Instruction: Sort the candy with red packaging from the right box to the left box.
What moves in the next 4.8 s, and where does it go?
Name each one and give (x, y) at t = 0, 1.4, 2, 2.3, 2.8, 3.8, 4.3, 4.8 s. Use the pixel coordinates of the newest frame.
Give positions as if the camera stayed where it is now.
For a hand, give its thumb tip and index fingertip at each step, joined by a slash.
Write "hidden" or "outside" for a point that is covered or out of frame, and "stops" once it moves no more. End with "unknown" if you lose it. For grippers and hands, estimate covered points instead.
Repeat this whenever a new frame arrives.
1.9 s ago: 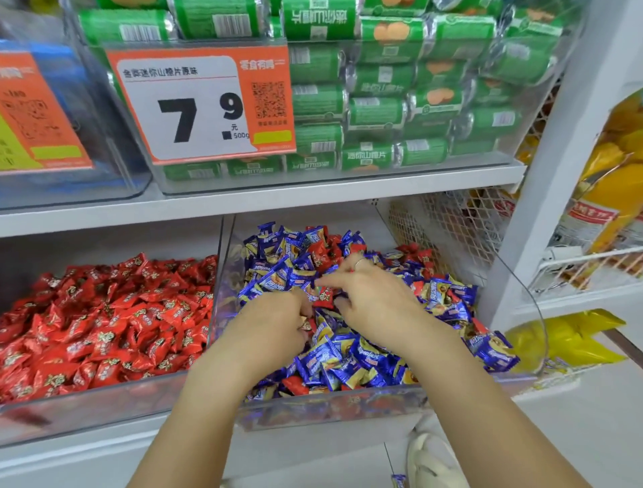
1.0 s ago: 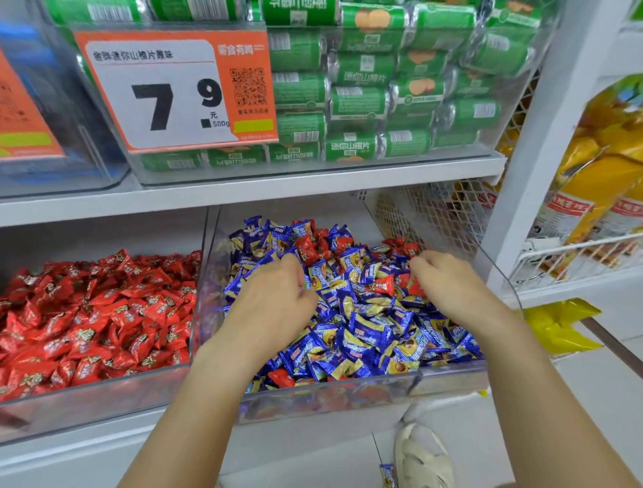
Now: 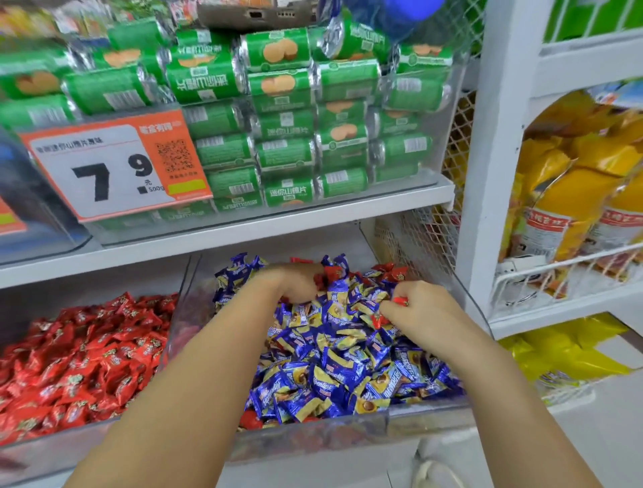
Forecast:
bunch of red-wrapped candies: hidden (267, 324) (298, 338) (289, 334) (259, 308) (238, 331) (98, 336) hidden
bunch of red-wrapped candies: (400, 301) (333, 311) (324, 306) (326, 312) (367, 286) (331, 309) (217, 320) hidden
left hand: (299, 289)/(326, 276) (274, 322)/(273, 318) (302, 332)/(303, 324) (288, 324)/(303, 315) (264, 300)/(275, 307) (243, 315)/(257, 315) (128, 324)/(136, 331) outside/(24, 310)
right hand: (379, 301)/(402, 313) (320, 315)/(319, 307) (315, 316)/(303, 287) (330, 318)/(310, 296) (346, 296)/(342, 298) (325, 315)/(321, 306) (199, 311)/(213, 327) (80, 311)/(104, 275)

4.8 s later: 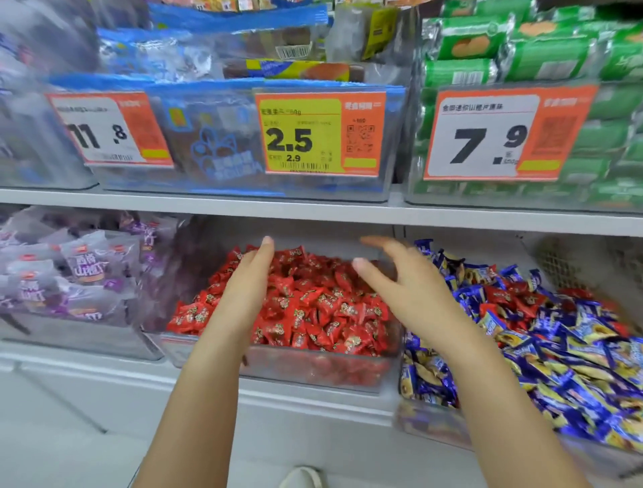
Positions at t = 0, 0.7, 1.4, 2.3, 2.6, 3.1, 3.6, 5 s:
bunch of red-wrapped candies: hidden hidden hidden hidden (482, 343) (513, 316) (497, 319) (563, 341)
left hand: (270, 233)/(266, 241) (415, 290)/(393, 258) (401, 307)/(392, 248) (489, 281)/(502, 261) (473, 313)/(490, 294) (466, 280)/(448, 283) (499, 315)/(472, 283) (535, 343)/(497, 317)
right hand: (353, 256)/(357, 230) (556, 316)/(549, 303) (511, 253)/(503, 272) (528, 309)/(514, 283) (479, 344)/(478, 336) (510, 326)/(529, 328) (493, 328)/(472, 286) (537, 349)/(532, 323)

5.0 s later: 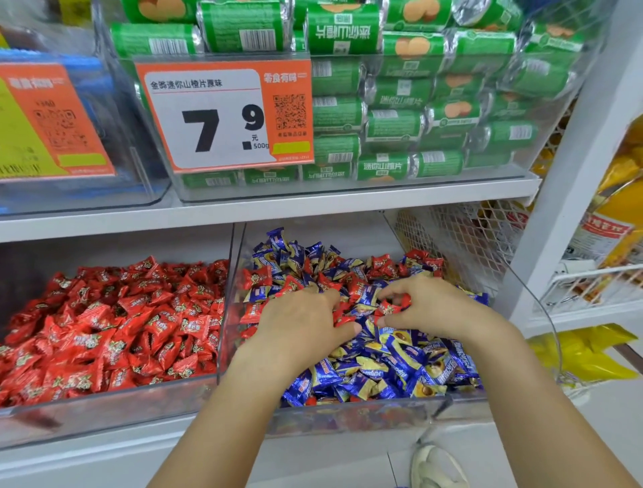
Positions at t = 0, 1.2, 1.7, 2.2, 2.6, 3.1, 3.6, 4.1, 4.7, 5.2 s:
bunch of red-wrapped candies: hidden (235, 276) (260, 281) (236, 280) (197, 283) (211, 288) hidden hidden hidden (213, 298)
bunch of red-wrapped candies: (392, 306) hidden (384, 286) (386, 274) (337, 297) (282, 323) (389, 277) (392, 266) (344, 297) (347, 252)
left hand: (363, 315)/(338, 297) (257, 273)/(264, 268) (280, 274)/(287, 270) (269, 269)/(241, 297) (224, 276)/(239, 275) (232, 279)/(247, 277) (278, 292)/(273, 256) (309, 272)/(305, 254) (295, 326)/(298, 288) (231, 301)/(235, 274)
right hand: (370, 319)/(371, 294) (348, 297)/(353, 283) (379, 279)/(370, 264) (356, 278)/(379, 290) (232, 363)/(246, 292) (286, 321)/(276, 281) (377, 289)/(365, 270) (376, 276)/(368, 259) (331, 311)/(328, 298) (321, 258)/(332, 240)

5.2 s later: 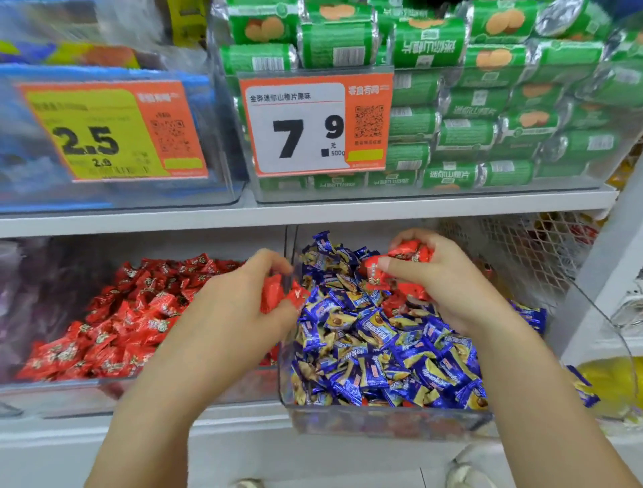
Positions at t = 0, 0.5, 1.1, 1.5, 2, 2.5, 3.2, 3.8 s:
bunch of red-wrapped candies: (278, 294) (153, 287) hidden hidden hidden hidden hidden hidden
bunch of red-wrapped candies: (404, 258) (221, 263) hidden hidden hidden hidden hidden hidden
left hand: (294, 298)/(298, 273) (174, 284)/(171, 276) (250, 347)/(259, 308) (207, 261)/(204, 241) (293, 307)/(286, 289) (290, 305)/(279, 274) (309, 292)/(329, 284) (353, 301)/(360, 293)
right hand: (376, 262)/(388, 246) (188, 279)/(201, 256) (281, 326)/(278, 285) (320, 326)/(306, 311) (411, 292)/(418, 285) (378, 246)/(380, 253) (392, 298)/(382, 294) (387, 318)/(393, 310)

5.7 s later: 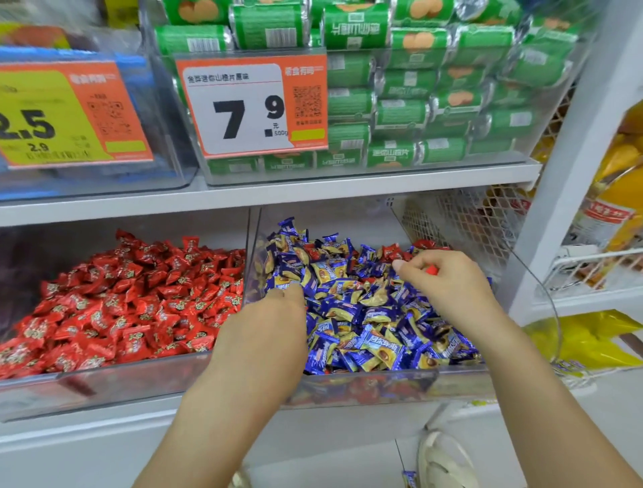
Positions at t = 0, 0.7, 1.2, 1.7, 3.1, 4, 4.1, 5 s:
bunch of red-wrapped candies: hidden (331, 259) (323, 254) (299, 264) (359, 282) (331, 263) (296, 267) hidden
bunch of red-wrapped candies: (430, 270) hidden hidden (363, 276) (445, 265) (411, 265) (399, 248) hidden
left hand: (286, 313)/(293, 296) (330, 255)/(339, 257) (323, 243)/(332, 244) (310, 252)/(316, 250) (361, 281)/(359, 278) (356, 253)/(341, 259) (328, 259)/(312, 268) (136, 244)/(147, 244)
right hand: (396, 257)/(403, 281) (431, 247)/(415, 235) (379, 277)/(374, 265) (355, 298)/(346, 267) (429, 262)/(444, 282) (404, 257)/(401, 247) (388, 242)/(387, 231) (307, 289)/(306, 276)

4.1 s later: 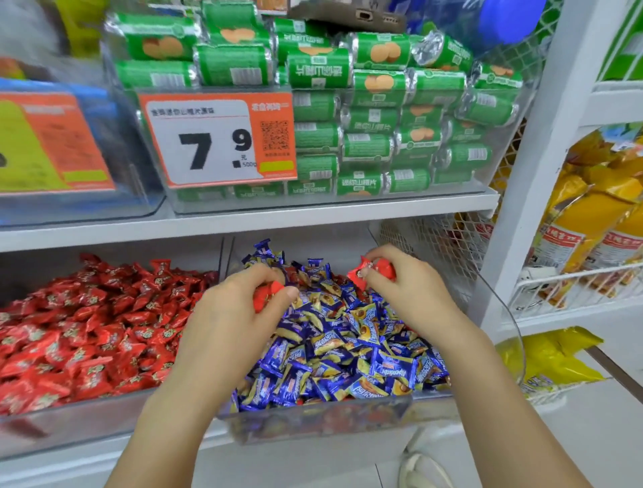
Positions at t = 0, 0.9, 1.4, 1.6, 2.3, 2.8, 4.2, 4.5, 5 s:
red-wrapped candy: hidden hidden hidden hidden hidden hidden (341, 305) (363, 277) hidden
left hand: (299, 285)/(283, 294) (97, 271)/(111, 269) (260, 293)/(225, 278) (259, 298)/(224, 278) (259, 296)/(212, 258) (254, 276)/(218, 266) (310, 315)/(299, 295) (307, 305)/(303, 296) (283, 290)/(307, 298)
right hand: (361, 265)/(360, 254) (279, 315)/(278, 301) (398, 256)/(405, 279) (388, 253)/(392, 264) (312, 258)/(315, 271) (275, 281)/(265, 285) (342, 310)/(329, 298) (367, 285)/(360, 269) (380, 291)/(381, 288)

